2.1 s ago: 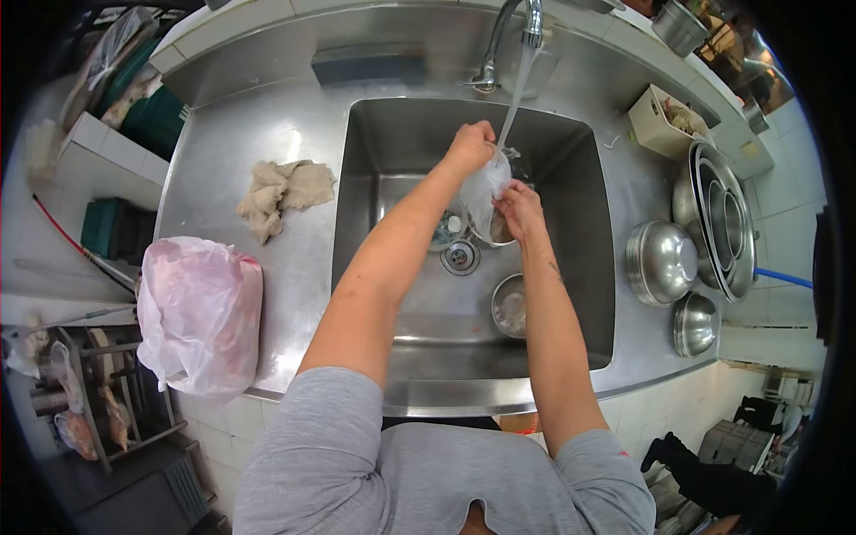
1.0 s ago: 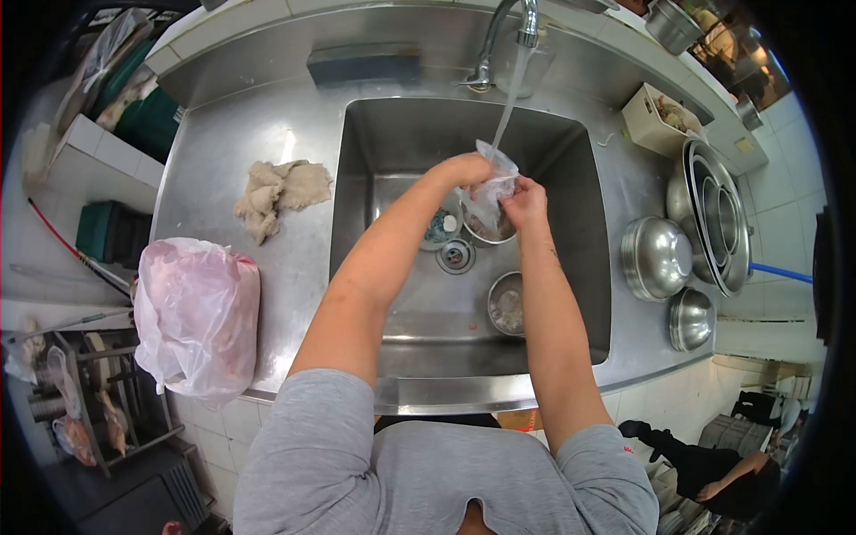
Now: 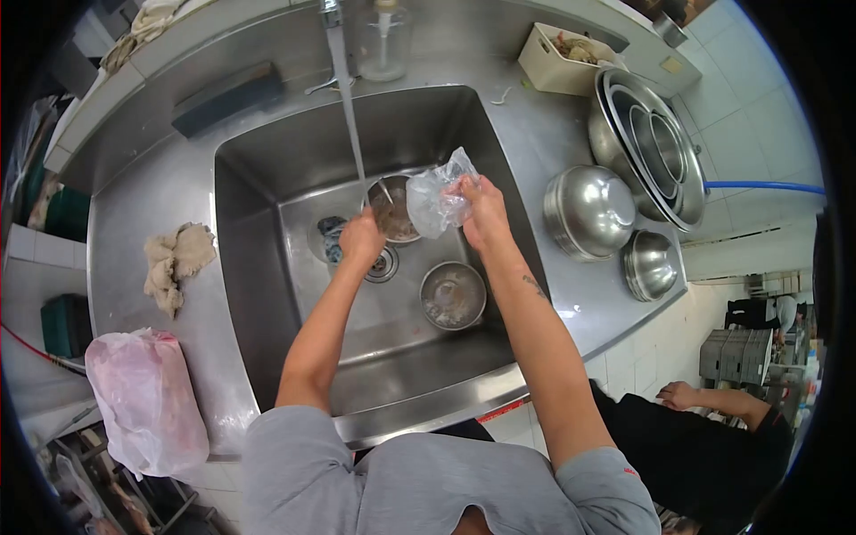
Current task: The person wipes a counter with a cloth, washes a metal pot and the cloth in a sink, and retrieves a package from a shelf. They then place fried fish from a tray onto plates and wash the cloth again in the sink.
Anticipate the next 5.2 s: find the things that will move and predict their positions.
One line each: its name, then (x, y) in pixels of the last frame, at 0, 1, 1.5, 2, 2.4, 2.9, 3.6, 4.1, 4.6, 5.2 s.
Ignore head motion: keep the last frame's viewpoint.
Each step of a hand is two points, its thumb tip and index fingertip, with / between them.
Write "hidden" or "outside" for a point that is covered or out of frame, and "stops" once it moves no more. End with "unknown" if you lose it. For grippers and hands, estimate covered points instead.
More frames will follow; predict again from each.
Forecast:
clear plastic bag: (436, 195) (381, 153) (370, 189) (357, 164) (373, 174) (353, 209) (363, 210) (380, 190) (399, 178) (338, 240)
left hand: (374, 229)/(368, 215) (372, 150)/(374, 146) (360, 184)/(372, 173) (363, 214)/(361, 212) (370, 184)/(362, 166) (319, 201)/(331, 191) (355, 189)/(358, 187) (357, 193)/(367, 187) (382, 170)/(384, 168) (322, 230)/(333, 227)
right hand: (462, 178)/(459, 179) (370, 140)/(362, 138) (362, 153)/(362, 152) (377, 137)/(378, 132) (372, 135)/(365, 142) (380, 207)/(371, 210) (382, 186)/(381, 207) (384, 170)/(385, 161) (409, 193)/(391, 203) (332, 208)/(344, 215)

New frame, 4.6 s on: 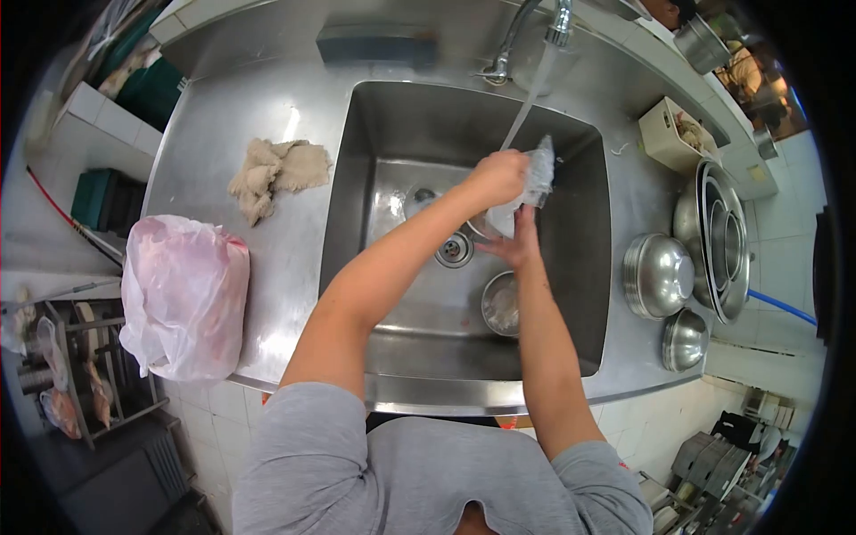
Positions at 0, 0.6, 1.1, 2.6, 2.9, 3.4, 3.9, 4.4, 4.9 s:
clear plastic bag: (527, 185) (447, 215) (527, 201) (690, 127) stops
deep metal pot: (486, 225) (486, 225) (486, 225) (474, 204) (476, 204) (456, 198) (458, 201) (464, 199) (474, 230)
blue-green scouring pad: hidden hidden hidden (399, 271) (400, 246) (469, 229) (470, 218) (470, 207) (471, 195)
left hand: (521, 172)/(521, 171) (429, 200)/(437, 201) (517, 183)/(518, 180) (404, 260)/(404, 262) (388, 237)/(392, 223) (483, 208)/(482, 211) (469, 228)/(466, 229) (487, 228)/(481, 216) (458, 219)/(462, 212)
right hand: (528, 200)/(505, 202) (459, 185)/(464, 195) (551, 188)/(541, 179) (497, 195)/(501, 178) (460, 190)/(455, 179) (485, 181)/(473, 162) (488, 186)/(484, 170) (483, 190)/(487, 173) (501, 205)/(490, 189)

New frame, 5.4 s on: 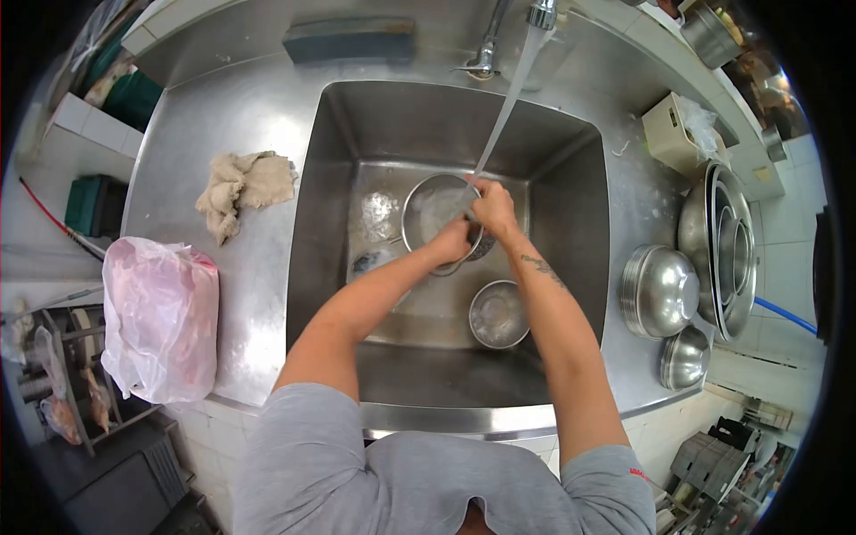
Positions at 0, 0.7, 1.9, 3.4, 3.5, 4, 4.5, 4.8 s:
deep metal pot: (444, 219) (450, 214) (486, 231) (455, 258) (459, 271) (465, 243) (483, 262) (499, 234)
blue-green scouring pad: (472, 230) (457, 250) (380, 270) (475, 284) (442, 282) (480, 230) (479, 222) (466, 204)
left hand: (472, 236)/(479, 235) (459, 254)/(461, 236) (393, 294)/(395, 277) (477, 282)/(475, 281) (443, 288)/(442, 280) (487, 249)/(490, 232) (469, 251)/(488, 239) (462, 217)/(462, 189)
right hand: (479, 201)/(469, 176) (489, 201)/(486, 182) (543, 234)/(524, 237) (494, 264)/(494, 243) (498, 261)/(492, 240) (507, 246)/(499, 215) (523, 256)/(514, 228) (532, 244)/(535, 216)

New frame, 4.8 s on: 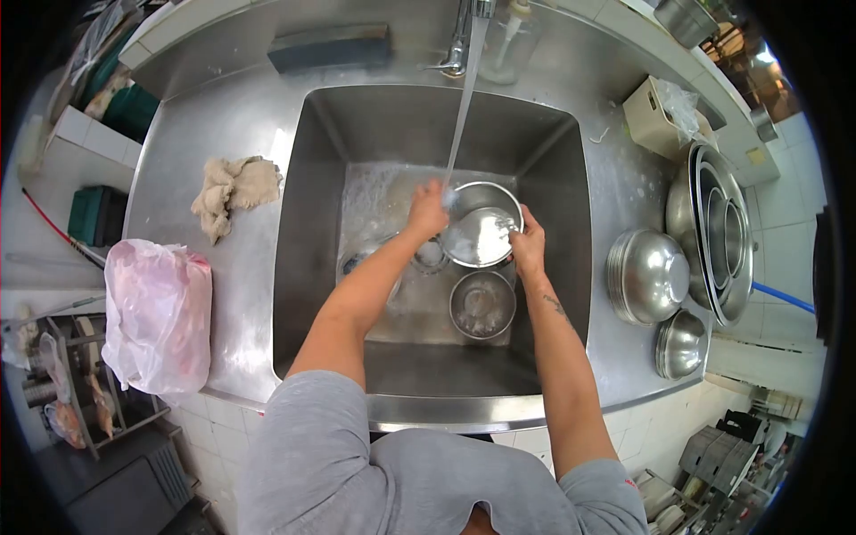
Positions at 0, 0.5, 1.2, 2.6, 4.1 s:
deep metal pot: (480, 226) (491, 232) (491, 232) (491, 226) (422, 199)
blue-green scouring pad: (447, 199) (446, 217) (446, 243) hidden hidden
left hand: (444, 211)/(443, 185) (417, 241)/(410, 231) (447, 256)/(433, 240) (392, 248)/(392, 238) (474, 123)/(481, 129)
right hand: (513, 235)/(516, 207) (510, 275)/(521, 266) (456, 228)/(442, 233) (478, 226)/(480, 223) (444, 174)/(440, 170)

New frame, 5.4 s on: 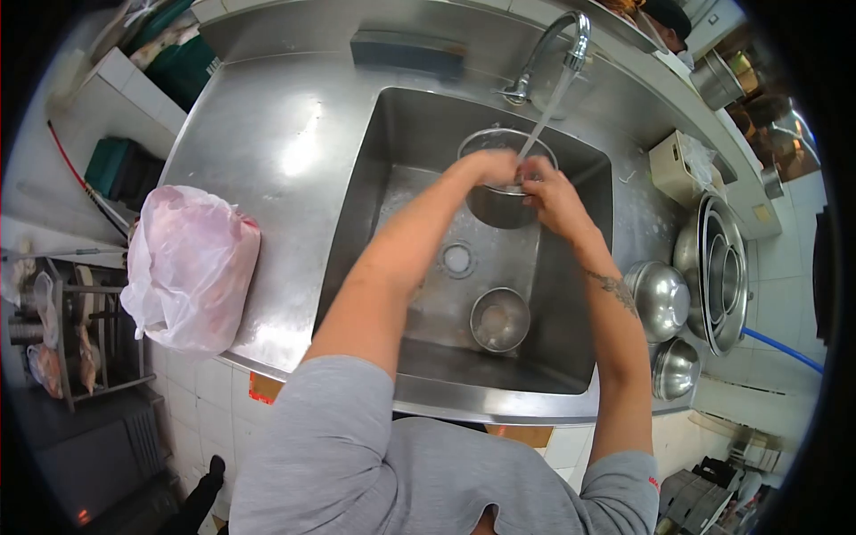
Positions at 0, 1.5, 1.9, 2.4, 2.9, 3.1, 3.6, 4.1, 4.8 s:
deep metal pot: (506, 178) (499, 212) (491, 170) (478, 204) (504, 189) (485, 185) (496, 170) (487, 203) (500, 193)
left hand: (512, 177)/(518, 180) (512, 179)/(514, 176) (531, 200)/(528, 193) (521, 209)/(522, 209) (517, 222)/(516, 215) (477, 164)/(477, 158) (534, 203)/(543, 196) (514, 206)/(517, 200) (515, 227)/(506, 217)
right hand: (530, 204)/(522, 197) (518, 201)/(511, 199) (529, 160)/(538, 145) (512, 171)/(497, 151) (537, 156)/(533, 143) (491, 164)/(495, 147) (533, 162)/(536, 142) (524, 180)/(506, 158) (537, 164)/(524, 146)

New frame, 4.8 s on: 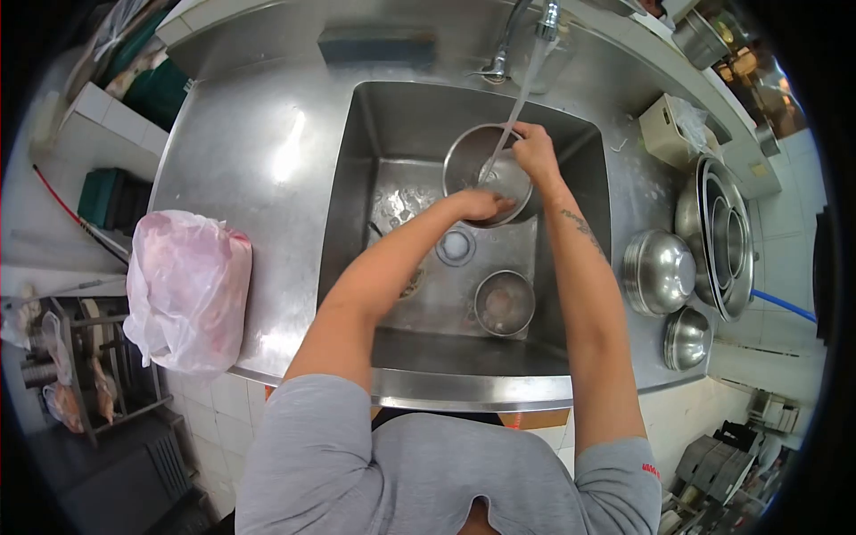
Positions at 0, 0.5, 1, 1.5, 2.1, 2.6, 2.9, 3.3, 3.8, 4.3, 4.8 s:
deep metal pot: (490, 175) (409, 126) (232, 142) stops
beige cloth: (411, 282) (411, 282) (446, 225) (506, 223) (659, 165) (615, 161) (622, 171) (551, 166) (518, 154) (520, 170) (506, 167)
translucent plastic tub: (409, 285) (409, 285) (452, 232) (494, 224) (542, 195) (608, 119) (610, 92) stops
metal spoon: (376, 230) (376, 230) (444, 210) (501, 194) (524, 170) (606, 88) (610, 60) stops
left hand: (508, 209)/(497, 200) (336, 104)/(342, 114) (298, 127)/(297, 119) (470, 244)/(473, 239) (544, 99)/(544, 97) (513, 115)/(516, 99) (530, 122)/(527, 114) (489, 146)/(483, 147) (465, 143)/(467, 155) (501, 154)/(493, 156) (463, 134)/(456, 126)
right hand: (523, 142)/(507, 125) (448, 221)/(450, 210) (472, 242)/(478, 220) (503, 245)/(515, 227) (561, 215)/(560, 193) (638, 135)/(638, 133) (615, 120)/(616, 120) (501, 146)/(489, 151) (505, 128)/(495, 133) (501, 164)/(493, 162) (493, 161)/(483, 157)

